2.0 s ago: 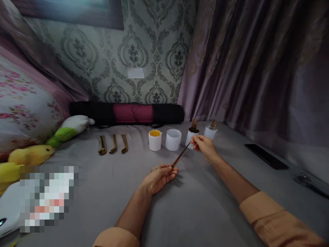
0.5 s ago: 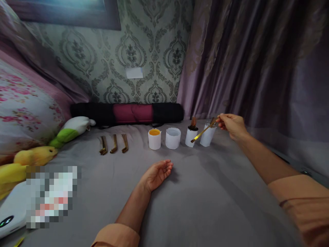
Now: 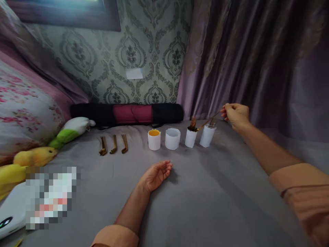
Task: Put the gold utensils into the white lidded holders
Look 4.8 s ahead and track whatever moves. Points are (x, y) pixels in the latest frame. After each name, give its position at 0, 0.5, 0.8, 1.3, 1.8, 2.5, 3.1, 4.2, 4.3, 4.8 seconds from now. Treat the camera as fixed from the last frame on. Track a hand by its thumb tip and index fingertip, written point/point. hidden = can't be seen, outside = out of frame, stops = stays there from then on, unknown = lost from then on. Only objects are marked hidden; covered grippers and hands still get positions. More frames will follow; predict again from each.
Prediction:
slim gold utensil: (210, 120) (206, 117) (202, 120) (197, 122) (195, 124) (193, 125) (193, 125) hidden hidden hidden
right hand: (226, 104)/(223, 108) (221, 101)/(217, 105) (214, 104)/(211, 107) (204, 111)/(202, 113) (200, 116)/(198, 118) (196, 118)/(194, 121) (197, 119)/(195, 120) (198, 123)/(197, 123) (198, 124)/(196, 124) (195, 128)/(193, 131)

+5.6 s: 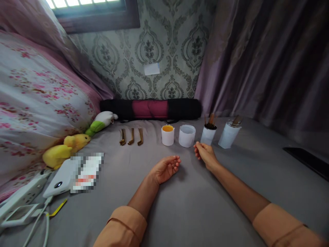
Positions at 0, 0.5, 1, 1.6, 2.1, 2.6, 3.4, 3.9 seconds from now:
left hand: (177, 158)/(179, 158) (177, 158)/(179, 157) (177, 156)/(178, 156) (162, 150)/(162, 150) (152, 143)/(150, 144) (146, 141)/(145, 142) (141, 142)/(141, 141) (142, 142)/(141, 142)
right hand: (196, 143)/(195, 148) (195, 146)/(192, 152) stops

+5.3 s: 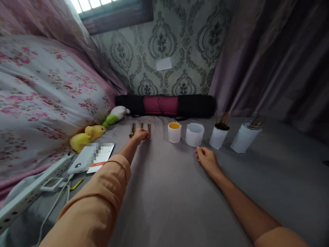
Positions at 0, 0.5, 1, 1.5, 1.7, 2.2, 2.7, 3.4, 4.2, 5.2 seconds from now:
slim gold utensil: hidden (150, 131) (151, 131) (156, 134) (158, 134) (159, 135) (168, 129) (193, 133) (195, 148) (196, 148)
left hand: (150, 133)/(150, 133) (151, 134)/(152, 133) (154, 138)/(154, 136) (162, 143)/(162, 140) (164, 144)/(164, 141) (166, 146)/(167, 142) (170, 150)/(174, 145) (173, 154)/(177, 149) (176, 158)/(179, 153) (175, 153)/(178, 152)
right hand: (198, 147)/(195, 153) (198, 148)/(195, 153) (198, 148)/(195, 153) (198, 148)/(195, 153) (197, 148)/(195, 153) (196, 148)/(195, 154) (196, 148)/(194, 152) (195, 148)/(192, 149) (192, 151)/(188, 148) (193, 149)/(191, 149)

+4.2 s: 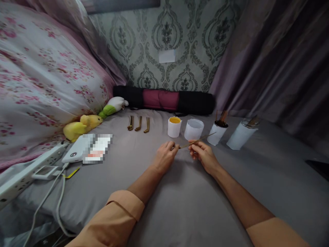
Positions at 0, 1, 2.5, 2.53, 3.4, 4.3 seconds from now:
left hand: (177, 151)/(179, 147) (176, 146)/(178, 145) (184, 156)/(186, 156) stops
right hand: (193, 145)/(189, 142) (194, 143)/(191, 144) (197, 143)/(193, 144) (197, 143)/(193, 144) (209, 133)/(205, 135) (215, 131)/(213, 134)

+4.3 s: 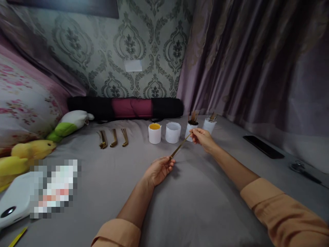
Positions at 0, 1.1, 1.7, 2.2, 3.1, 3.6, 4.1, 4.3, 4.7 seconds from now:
slim gold utensil: (181, 145) (197, 133) (208, 119) (209, 113) (203, 116) (199, 117) (196, 119) stops
right hand: (192, 130)/(190, 132) (212, 118)/(210, 121) (229, 105)/(225, 108) (229, 100)/(223, 102) (215, 102)/(210, 104) (206, 107)/(202, 109) (202, 111)/(198, 114) stops

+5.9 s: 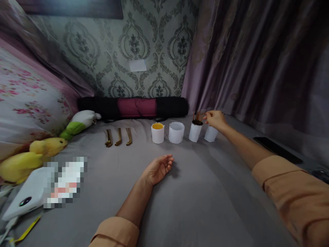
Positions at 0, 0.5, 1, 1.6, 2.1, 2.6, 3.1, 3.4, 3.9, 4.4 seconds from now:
left hand: (168, 157)/(171, 156) (168, 156)/(170, 156) (167, 156)/(170, 156) (168, 156)/(170, 155) (164, 152)/(165, 152) (153, 146)/(152, 146) (133, 144)/(135, 143) (132, 141)/(133, 140) stops
right hand: (207, 114)/(203, 115) (210, 111)/(207, 114) (203, 118)/(201, 123) (180, 141)/(179, 145) (179, 143)/(178, 149) stops

